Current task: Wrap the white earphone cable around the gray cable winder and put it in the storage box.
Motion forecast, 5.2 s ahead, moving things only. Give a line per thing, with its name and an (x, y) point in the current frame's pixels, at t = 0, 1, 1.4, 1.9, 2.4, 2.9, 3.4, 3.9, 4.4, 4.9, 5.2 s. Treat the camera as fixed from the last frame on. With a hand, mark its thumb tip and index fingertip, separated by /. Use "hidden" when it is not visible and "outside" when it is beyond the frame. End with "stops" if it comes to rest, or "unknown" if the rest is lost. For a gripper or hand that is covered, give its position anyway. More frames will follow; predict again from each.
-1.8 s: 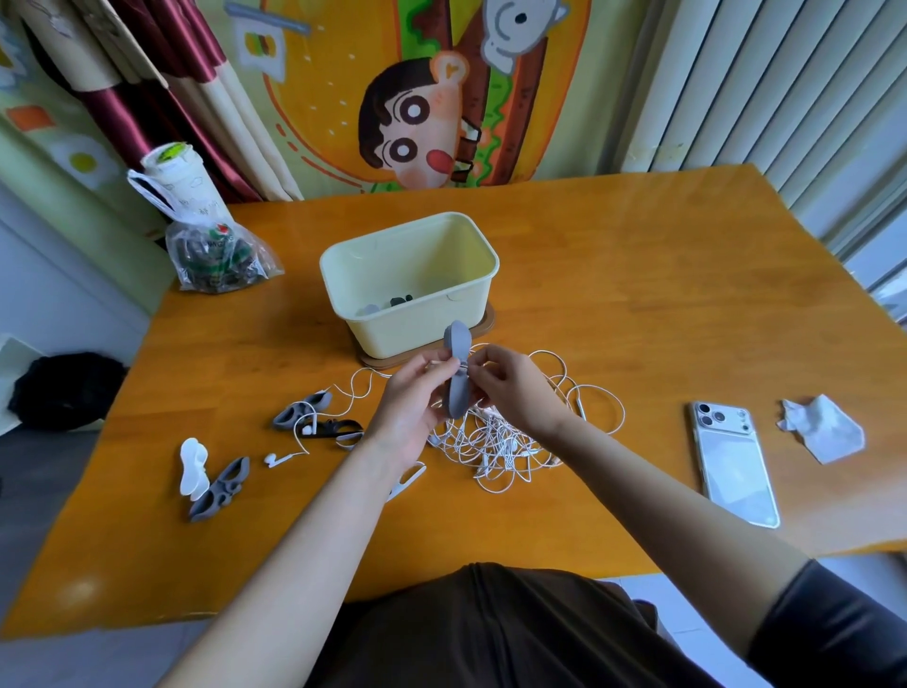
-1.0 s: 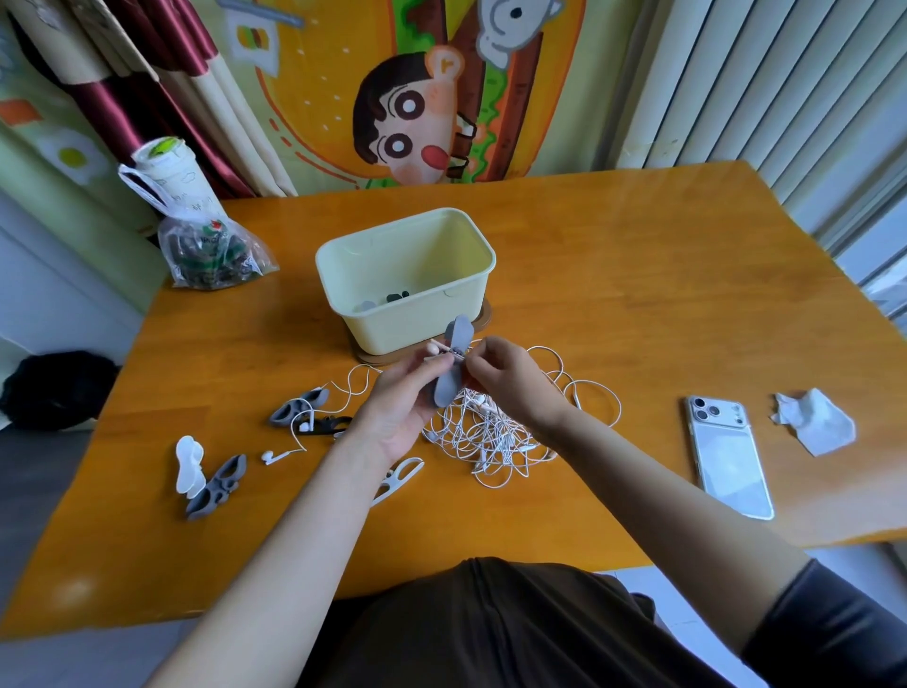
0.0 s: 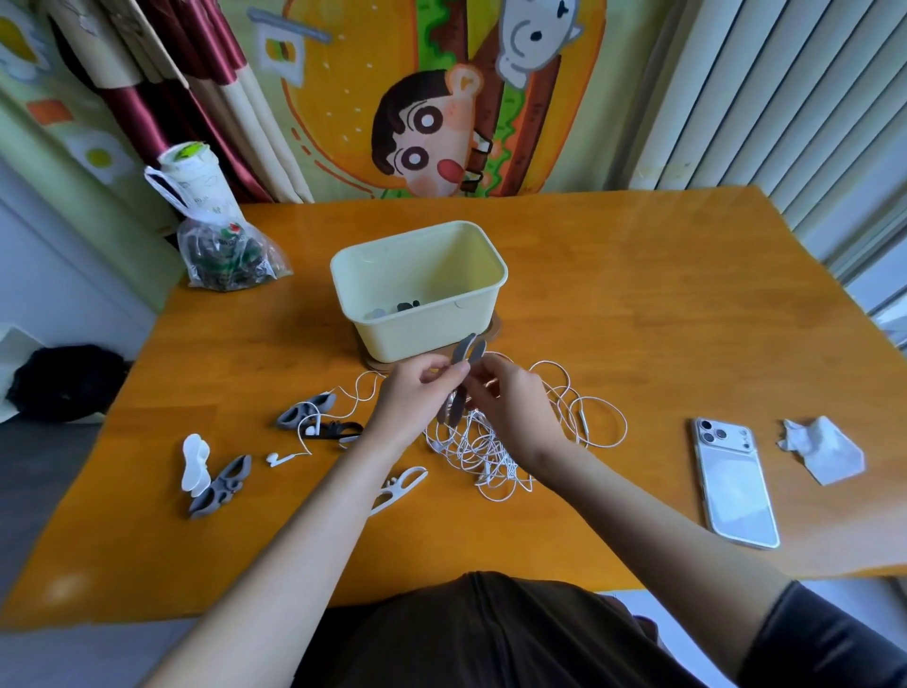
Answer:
gray cable winder: (462, 377) (466, 383) (451, 347) (427, 339) (451, 362) (455, 324) (422, 317) (465, 338) (464, 294) (444, 305) (459, 303)
pinkish-white earphone cable: (468, 372) (480, 360) (465, 355) (444, 367) (472, 353) (464, 332) (439, 349) (480, 326) (474, 304) (446, 333) (472, 310)
left hand: (464, 358)/(471, 364) (464, 386)/(465, 375) (443, 351)/(452, 330) (422, 334)/(427, 324) (445, 366)/(449, 352) (453, 329)/(461, 298) (420, 320)/(416, 312) (454, 348)/(457, 332) (455, 296)/(466, 276) (439, 313)/(431, 306) (447, 312)/(443, 299)
right hand: (465, 374)/(463, 381) (480, 349)/(485, 344) (472, 353)/(479, 370) (451, 379)/(449, 399) (478, 338)/(483, 348) (472, 326)/(478, 353) (456, 360)/(445, 375) (500, 289)/(489, 302) (490, 305)/(495, 339) (457, 344)/(446, 362) (480, 299)/(468, 321)

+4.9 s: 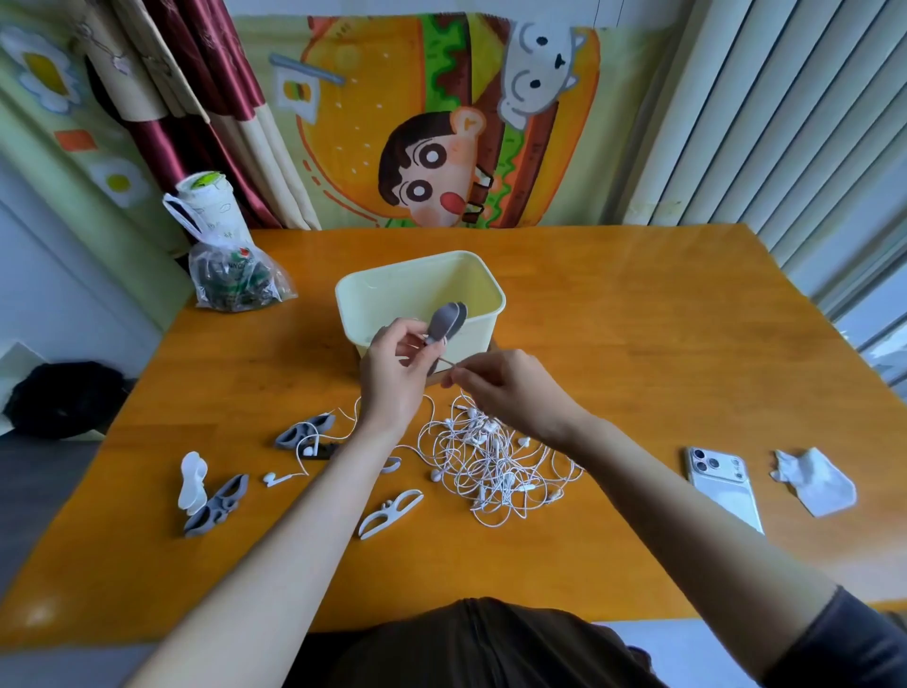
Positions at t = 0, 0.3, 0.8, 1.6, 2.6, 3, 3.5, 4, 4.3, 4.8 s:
gray cable winder: (444, 331) (458, 328) (478, 365) (448, 319) (461, 333) (436, 324) (455, 360) (478, 356) (458, 328) (431, 333)
pinkish-white earphone cable: (445, 357) (470, 336) (488, 350) (464, 356) (474, 369) (449, 349) (470, 357) (480, 355) (460, 333) (436, 360)
left hand: (438, 338)/(431, 331) (446, 337)/(443, 325) (474, 370)/(477, 355) (438, 315)/(451, 301) (454, 332)/(465, 316) (430, 321)/(439, 309) (450, 362)/(449, 355) (466, 358)/(474, 345) (443, 327)/(466, 314) (429, 337)/(424, 336)
right hand: (455, 367)/(444, 385) (477, 326)/(466, 346) (499, 307)/(501, 324) (501, 382)/(483, 407) (507, 407)/(494, 395) (473, 366)/(460, 387) (486, 337)/(480, 357) (486, 316)/(499, 337) (479, 336)/(470, 367) (455, 380)/(445, 401)

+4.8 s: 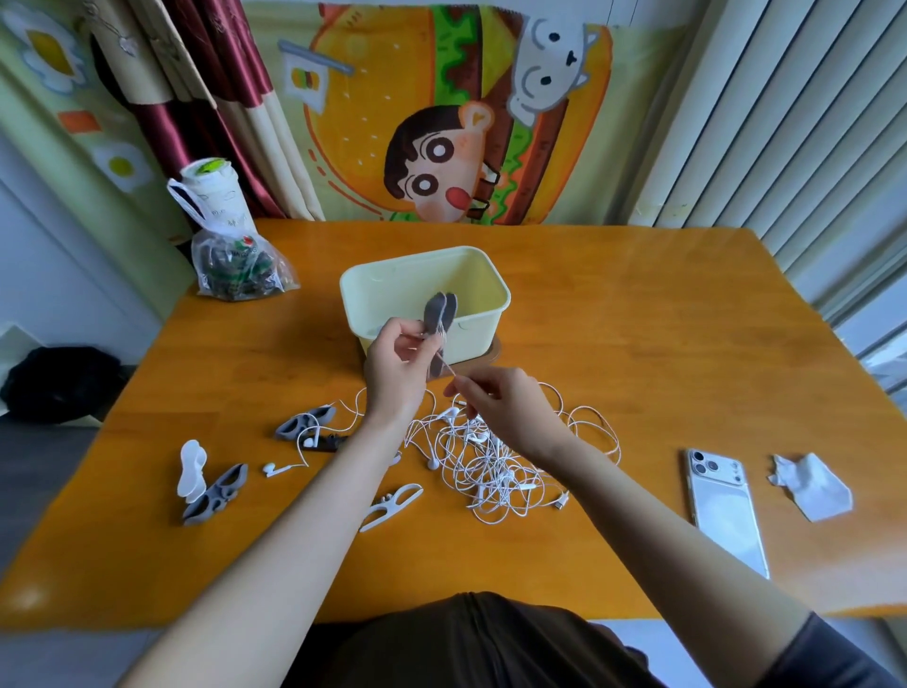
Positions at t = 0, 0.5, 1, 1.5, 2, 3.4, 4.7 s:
gray cable winder: (438, 328) (477, 381) (489, 357) (450, 327) (453, 352) (463, 353) (468, 353)
pinkish-white earphone cable: (442, 355) (486, 362) (493, 355) (451, 332) (454, 362) (462, 369) (467, 356)
left hand: (435, 332)/(430, 330) (468, 382)/(475, 370) (481, 364)/(491, 354) (439, 326)/(450, 312) (446, 360)/(443, 352) (456, 363)/(454, 354) (459, 354)/(469, 342)
right hand: (461, 375)/(450, 396) (501, 314)/(505, 319) (513, 306)/(512, 323) (474, 360)/(461, 391) (473, 361)/(458, 384) (469, 397)/(460, 422) (482, 387)/(467, 421)

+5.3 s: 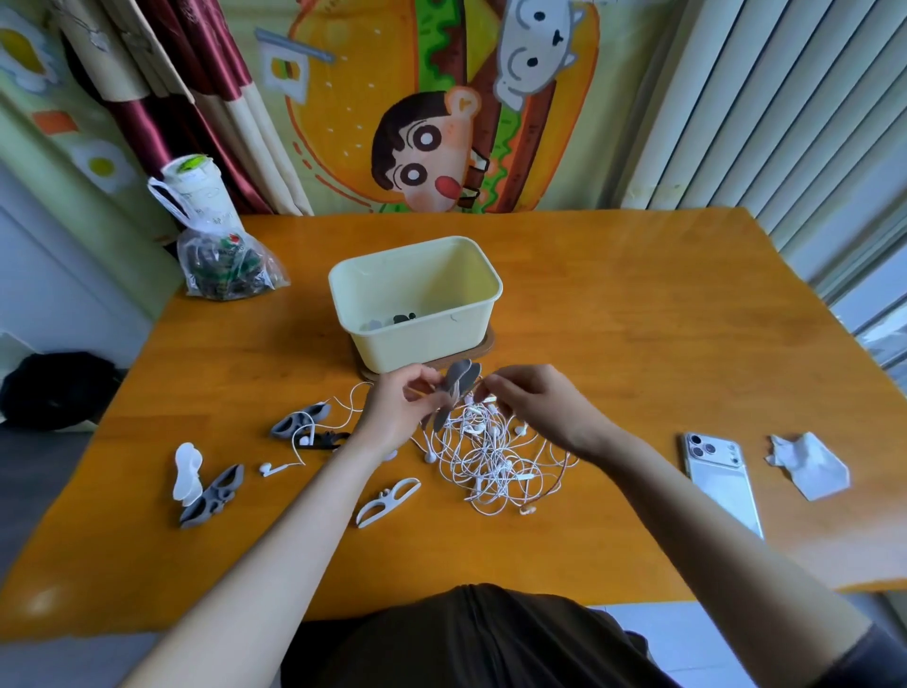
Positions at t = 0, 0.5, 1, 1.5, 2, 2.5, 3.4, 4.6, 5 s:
gray cable winder: (455, 389) (494, 382) (455, 345) (464, 382) (483, 377) (441, 320) (480, 377) (485, 348) (493, 361)
pinkish-white earphone cable: (461, 390) (494, 385) (458, 357) (468, 389) (483, 377) (444, 325) (482, 376) (484, 362) (480, 371)
left hand: (449, 394)/(446, 381) (484, 390)/(492, 374) (453, 354)/(451, 344) (454, 388)/(452, 374) (472, 382)/(477, 367) (434, 326)/(437, 310) (472, 386)/(480, 371) (475, 357)/(474, 351) (479, 365)/(475, 356)
right hand: (484, 371)/(473, 403) (504, 357)/(508, 402) (474, 383)/(457, 402) (492, 372)/(483, 393) (498, 346)/(508, 373) (474, 373)/(457, 390) (504, 335)/(502, 355) (474, 384)/(477, 411) (484, 376)/(497, 376)

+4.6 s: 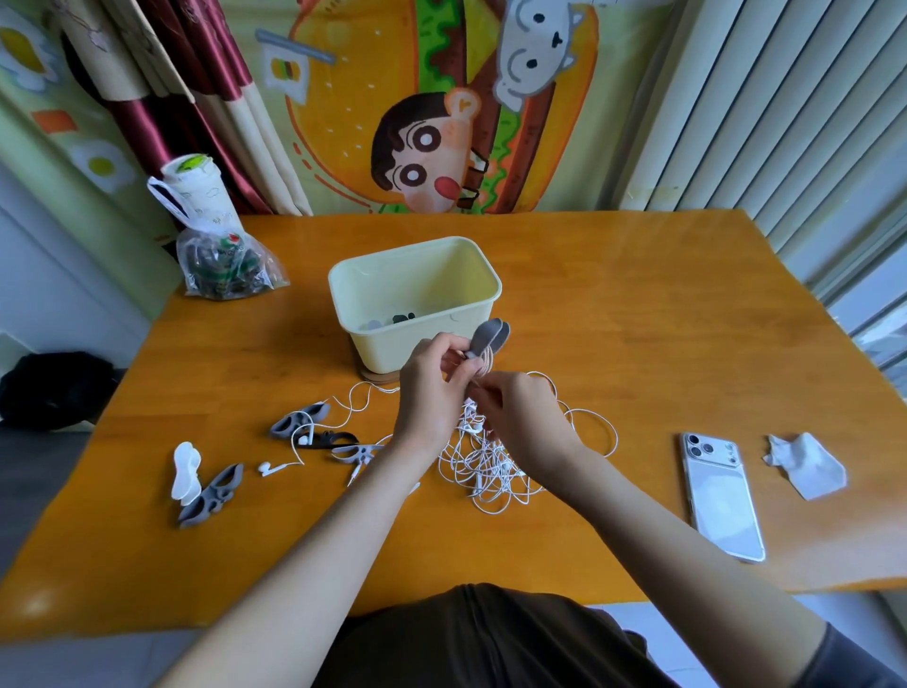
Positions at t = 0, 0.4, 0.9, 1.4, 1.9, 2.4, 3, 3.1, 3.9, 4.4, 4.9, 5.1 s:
gray cable winder: (485, 348) (492, 360) (475, 365) (463, 367) (458, 355) (461, 351) (459, 352) (454, 351) (422, 340) (407, 297) (396, 294) (381, 315)
pinkish-white earphone cable: (483, 362) (480, 371) (475, 361) (467, 371) (468, 352) (468, 346) (470, 341) (466, 340) (432, 329) (414, 286) (397, 284) (383, 305)
left hand: (475, 357)/(474, 350) (478, 365)/(474, 355) (481, 361)/(489, 344) (468, 343)/(464, 332) (459, 345)/(462, 326) (455, 347)/(466, 322) (461, 351)/(464, 322) (457, 349)/(458, 322) (422, 341)/(418, 322) (405, 297)/(391, 283) (355, 332)/(352, 334) (356, 334)/(352, 335)
right hand: (473, 383)/(476, 410) (483, 375)/(496, 375) (477, 366)/(491, 358) (473, 356)/(483, 362) (478, 354)/(479, 352) (476, 349)/(480, 350) (473, 352)/(476, 350) (477, 347)/(480, 342) (442, 365)/(464, 340) (425, 326)/(430, 321) (413, 303)/(412, 307) (395, 317)/(400, 323)

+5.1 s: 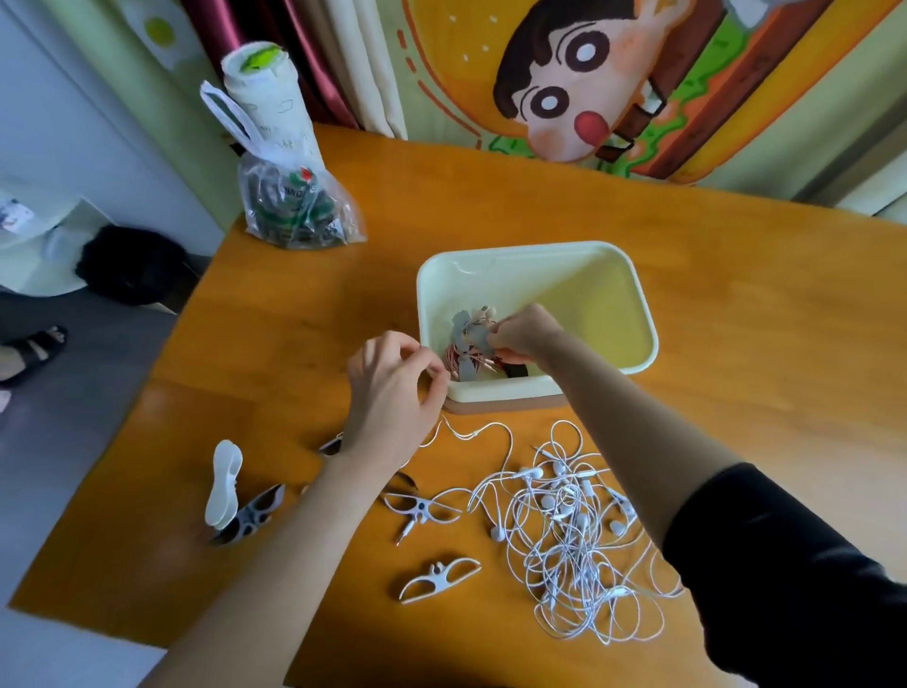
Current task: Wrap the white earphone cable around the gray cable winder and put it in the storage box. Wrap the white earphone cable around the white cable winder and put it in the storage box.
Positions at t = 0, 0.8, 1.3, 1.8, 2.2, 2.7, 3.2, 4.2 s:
gray cable winder: (475, 335) (452, 342) stops
pinkish-white earphone cable: (480, 325) (468, 352) stops
white earphone cable: (475, 431) (475, 431) (493, 480) (529, 440) (539, 433) (543, 431) (550, 424) (516, 474)
left hand: (441, 374)/(436, 375) (442, 413)/(450, 397) (494, 488)/(493, 497) (505, 448)/(511, 457) (512, 444)/(530, 457) (513, 439)/(519, 446) (521, 491)/(542, 524) (441, 457)/(429, 458)
right hand: (492, 337)/(496, 342) (516, 357)/(507, 347) (498, 501)/(492, 474) (550, 453)/(548, 446) (573, 453)/(559, 455) (577, 468)/(559, 476) (621, 424)/(603, 425) (597, 513)/(592, 532)

